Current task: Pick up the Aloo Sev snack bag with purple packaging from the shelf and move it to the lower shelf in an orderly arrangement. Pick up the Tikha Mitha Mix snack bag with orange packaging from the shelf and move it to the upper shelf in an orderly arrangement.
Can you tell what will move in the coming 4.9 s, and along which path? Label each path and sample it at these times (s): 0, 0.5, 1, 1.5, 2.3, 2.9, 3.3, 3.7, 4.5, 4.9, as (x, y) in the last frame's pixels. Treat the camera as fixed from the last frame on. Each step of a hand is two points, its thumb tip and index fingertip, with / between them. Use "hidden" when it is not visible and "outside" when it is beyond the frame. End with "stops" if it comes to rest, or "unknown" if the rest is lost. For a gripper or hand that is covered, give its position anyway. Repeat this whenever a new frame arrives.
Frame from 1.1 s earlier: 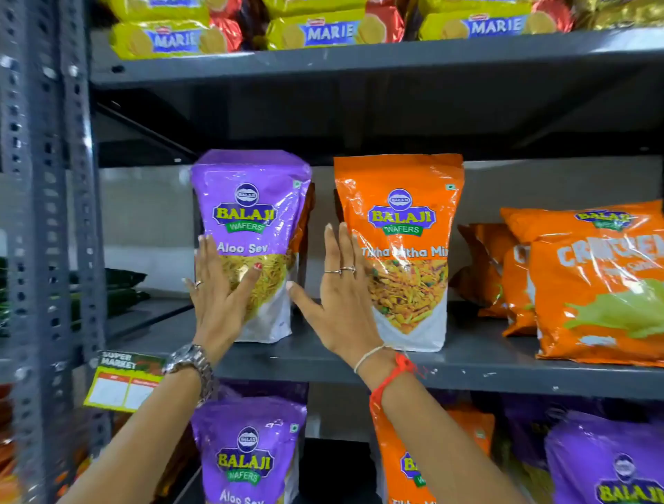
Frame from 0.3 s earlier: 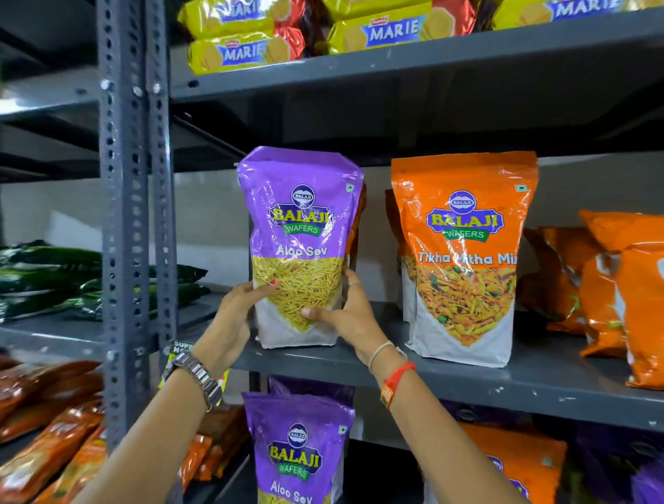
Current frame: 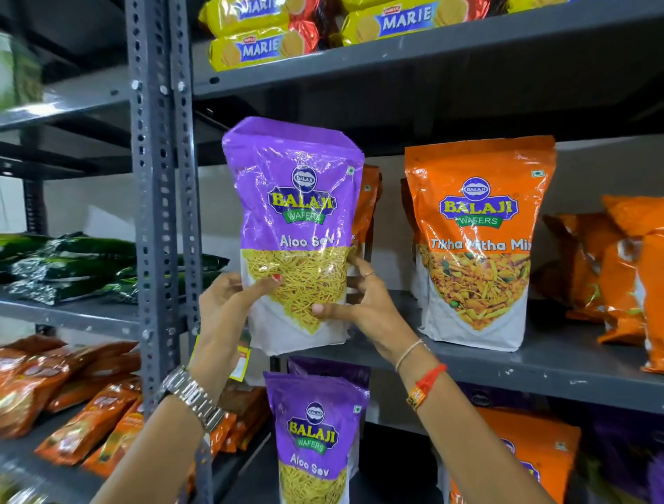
purple Aloo Sev snack bag: (297, 237) (217, 301) (291, 495) (379, 495) (396, 481) stops
orange Tikha Mitha Mix snack bag: (524, 468) (524, 468) (524, 468) (524, 468) (524, 468) outside outside (393, 342) (312, 236) (317, 277)
left hand: (277, 278)/(262, 278) (222, 385)/(198, 381) outside outside outside outside outside/(427, 500) (346, 378)/(345, 355) (291, 266)/(290, 262) (278, 282)/(270, 269)
right hand: (312, 313)/(335, 259) (276, 396)/(290, 330) outside outside outside outside outside (408, 423)/(426, 388) (325, 279)/(343, 277) (338, 298)/(366, 278)

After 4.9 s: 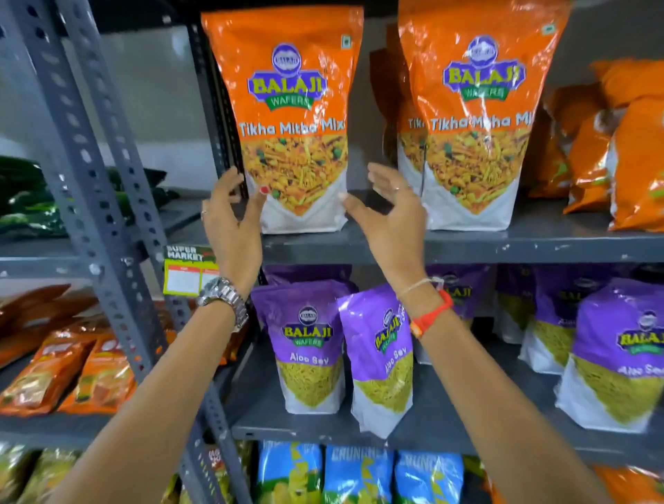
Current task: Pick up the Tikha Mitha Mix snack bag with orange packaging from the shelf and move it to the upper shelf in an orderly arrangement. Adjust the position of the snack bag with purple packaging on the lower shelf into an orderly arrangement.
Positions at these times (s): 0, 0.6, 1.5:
purple Aloo Sev snack bag: (380, 356) (377, 348) (454, 335)
left hand: (259, 185)/(242, 172) (360, 392)/(350, 372) (423, 357)/(422, 353)
right hand: (340, 195)/(365, 171) (397, 366)/(407, 347) (463, 363)/(478, 361)

